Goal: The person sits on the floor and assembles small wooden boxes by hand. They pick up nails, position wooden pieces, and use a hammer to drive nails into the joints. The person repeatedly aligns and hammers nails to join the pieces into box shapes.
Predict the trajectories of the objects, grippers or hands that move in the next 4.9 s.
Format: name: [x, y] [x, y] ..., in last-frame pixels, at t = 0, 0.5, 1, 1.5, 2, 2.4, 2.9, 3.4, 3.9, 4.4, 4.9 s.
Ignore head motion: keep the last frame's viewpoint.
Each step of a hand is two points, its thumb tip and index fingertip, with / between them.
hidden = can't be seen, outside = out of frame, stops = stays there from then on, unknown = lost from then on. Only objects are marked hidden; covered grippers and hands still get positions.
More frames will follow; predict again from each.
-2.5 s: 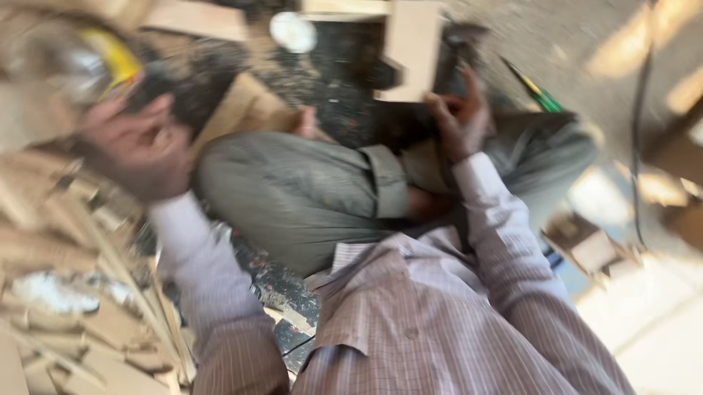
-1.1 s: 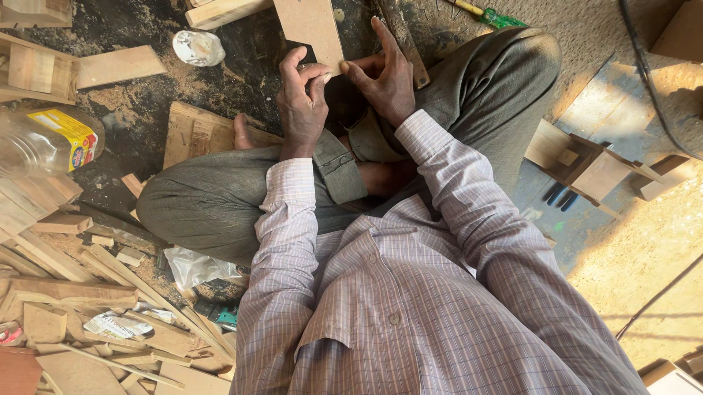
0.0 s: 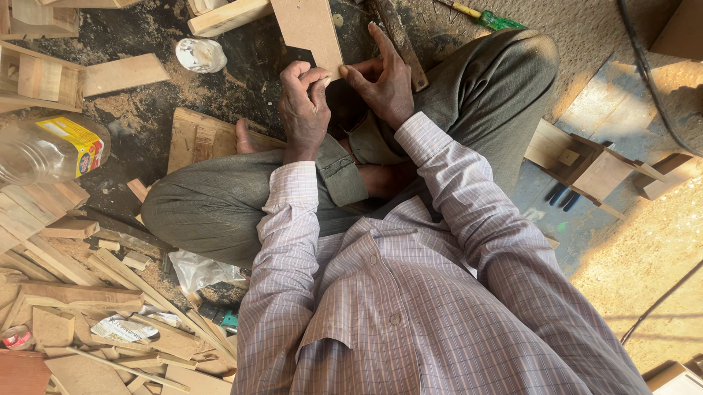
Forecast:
hammer with wooden handle: [398, 39] [393, 15] [405, 45] [371, 78] [379, 75] [380, 73] [373, 75] [372, 72] outside [372, 2] [370, 1]
wooden box with notched sides and long back: [303, 31] [309, 32] [322, 19] [330, 11] [333, 12] [336, 10] [333, 2] [335, 1] [331, 2] stops
left hand: [321, 79]/[307, 66] [330, 74]/[316, 67] [341, 66]/[327, 58] [347, 62]/[333, 50] [348, 59]/[335, 54] [353, 57]/[339, 51] [353, 55]/[336, 46] [352, 54]/[336, 44] [350, 69]/[334, 41] [341, 62]/[340, 51] [339, 58]/[340, 53]
right hand: [344, 72]/[377, 23] [390, 41]/outside [408, 93]/[435, 45] [397, 110]/[403, 59] [400, 107]/[411, 56] [401, 103]/[408, 54] [402, 100]/[403, 52] [403, 96]/[405, 44] [358, 46]/outside [350, 50]/[393, 3] [351, 48]/[387, 2]

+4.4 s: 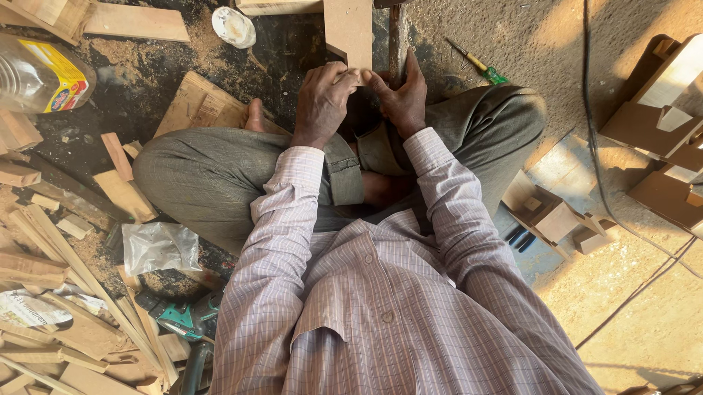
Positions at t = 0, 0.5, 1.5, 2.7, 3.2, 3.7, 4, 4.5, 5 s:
hammer with wooden handle: [398, 38] [397, 36] [392, 87] [407, 89] [384, 92] [413, 86] [399, 90] [393, 87] [392, 89]
left hand: [353, 82]/[355, 72] [352, 78]/[353, 75] [359, 77]/[362, 71] [357, 78]/[361, 65] [360, 77]/[357, 80] [357, 78]/[358, 69] [356, 80]/[357, 72] [348, 77]/[353, 60] [332, 79]/[336, 63]
right hand: [365, 74]/[407, 47] [366, 72]/[403, 44] [402, 121]/[413, 82] [406, 126]/[423, 89] [398, 131]/[401, 95] [403, 125]/[416, 90] [394, 127]/[404, 95] [397, 119]/[408, 81] [395, 123]/[408, 84]

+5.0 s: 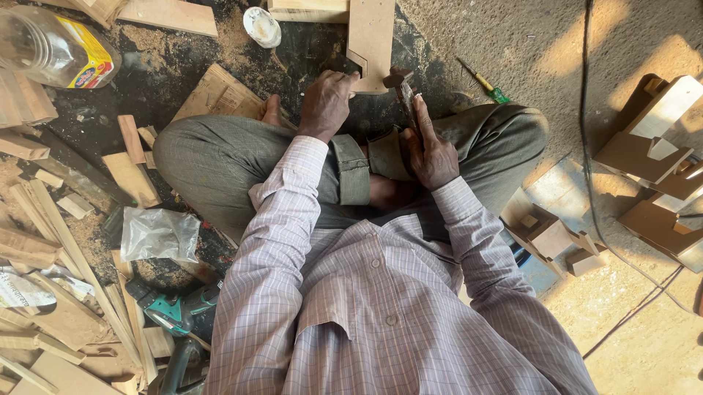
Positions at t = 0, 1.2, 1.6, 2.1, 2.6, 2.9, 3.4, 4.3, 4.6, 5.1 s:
hammer with wooden handle: [408, 101] [426, 92] [431, 92] [434, 105] [431, 111] [425, 113] [416, 111] [412, 106] [407, 107] [381, 104]
wooden box with notched sides and long back: [369, 39] [364, 45] [364, 45] [364, 45] [364, 45] [364, 45] [364, 45] [362, 58] [364, 56] [370, 51]
left hand: [350, 88]/[354, 74] [194, 193]/[191, 191] [185, 165]/[180, 162] [230, 101]/[218, 90] [226, 108]/[219, 108] [157, 94]/[159, 85] [342, 86]/[344, 80] [342, 94]/[337, 81] [349, 93]/[340, 82] [357, 95]/[346, 81]
right hand: [408, 134]/[424, 97] [425, 120]/[453, 82] [427, 121]/[454, 84] [428, 133]/[454, 97] [425, 140]/[449, 106] [422, 141]/[447, 109] [410, 137]/[436, 103] [408, 137]/[433, 104] [405, 138]/[428, 103] [392, 137]/[397, 102]

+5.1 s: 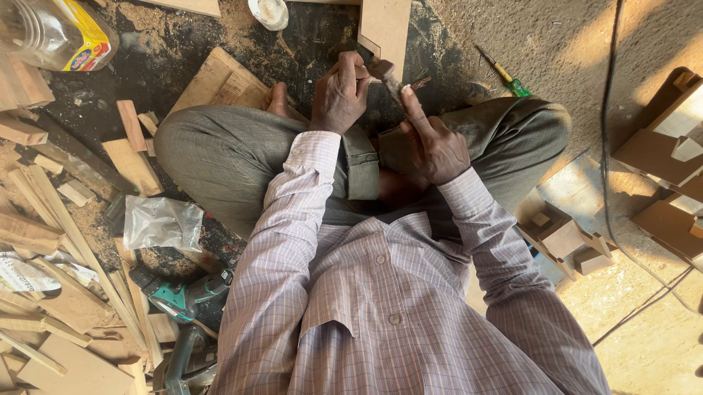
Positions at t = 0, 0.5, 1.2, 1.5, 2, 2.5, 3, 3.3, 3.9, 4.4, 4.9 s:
hammer with wooden handle: [394, 89] [405, 82] [404, 84] [406, 87] [395, 88] [415, 87] [408, 90] [404, 90] [406, 89] [395, 88] [428, 101]
left hand: [368, 79]/[358, 63] [372, 74]/[361, 63] [370, 73]/[359, 37] [371, 72]/[358, 35] [368, 72]/[364, 40] [367, 83]/[366, 51] [362, 78]/[360, 77] [359, 76]/[366, 62] stops
right hand: [405, 125]/[412, 88] [409, 121]/[420, 83] [411, 122]/[420, 84] [410, 125]/[421, 90] [407, 126]/[415, 87] [416, 127]/[434, 90] [412, 126]/[427, 90] [409, 127]/[422, 90] [408, 124]/[417, 87] [412, 124]/[420, 88] [413, 126]/[423, 92]

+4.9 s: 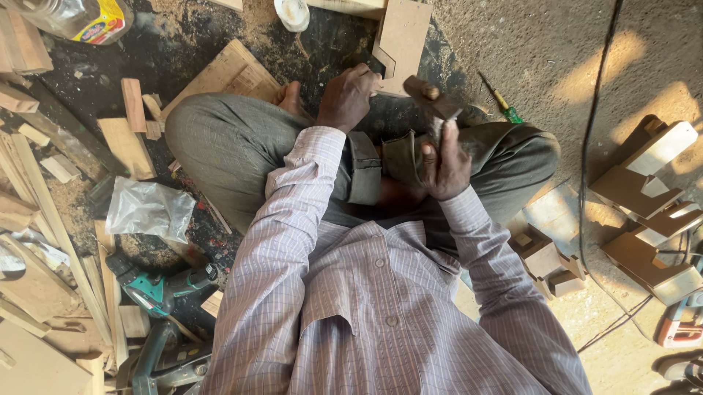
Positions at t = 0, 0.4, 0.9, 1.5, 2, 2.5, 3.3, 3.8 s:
hammer with wooden handle: [435, 116] [399, 105] [434, 103] [425, 100] [403, 96] [462, 95] [459, 88] [459, 86]
wooden box with notched sides and long back: [400, 42] [399, 41] [399, 40] [398, 40] [397, 39] [384, 37] stops
left hand: [368, 83]/[375, 77] [371, 87]/[373, 82] [370, 86]/[370, 84] [369, 86]/[369, 81] [362, 84]/[370, 75] [369, 65]/[374, 56] [388, 60]/[371, 27] [406, 87]/[364, 39]
right hand: [417, 139]/[432, 108] [415, 137]/[424, 104] [424, 130]/[442, 98] [418, 131]/[434, 98] [410, 137]/[417, 103] [450, 125]/[493, 97] [448, 114]/[471, 90] [449, 112]/[470, 91]

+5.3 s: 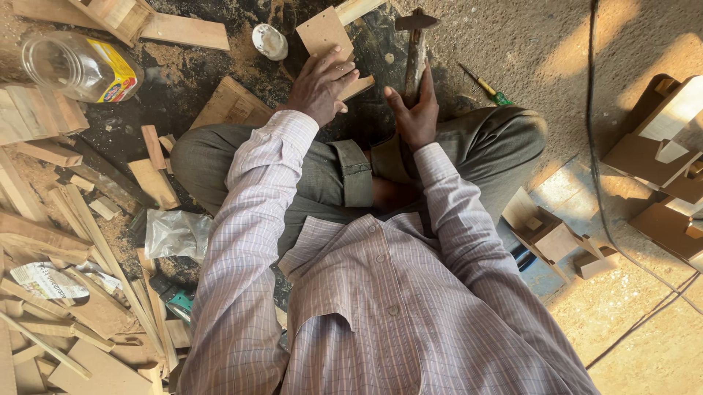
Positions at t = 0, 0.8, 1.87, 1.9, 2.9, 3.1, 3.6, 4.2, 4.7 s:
hammer with wooden handle: [415, 57] [408, 53] [426, 39] [426, 39] [427, 38] [426, 37] [424, 40] stops
wooden box with notched sides and long back: [330, 46] [347, 47] [372, 24] [371, 25] [373, 25] [374, 24] [372, 25] [370, 29] [369, 31]
small clear plastic nail bag: [177, 234] [177, 234] [178, 231] [177, 231] [177, 247] [172, 250] stops
left hand: [344, 109]/[356, 72] [157, 115]/[134, 102] [211, 198]/[203, 194] [212, 198]/[203, 194] [209, 225]/[198, 219] [211, 216]/[205, 211] [209, 216]/[206, 211] [217, 209]/[215, 205] [184, 190]/[178, 190]
right hand: [387, 88]/[434, 53] [373, 85]/[401, 57] [392, 67]/[432, 43] [392, 67]/[430, 44] [394, 67]/[444, 43] [394, 68]/[446, 44] [393, 69]/[442, 43] [390, 71]/[434, 47] [392, 74]/[434, 51]

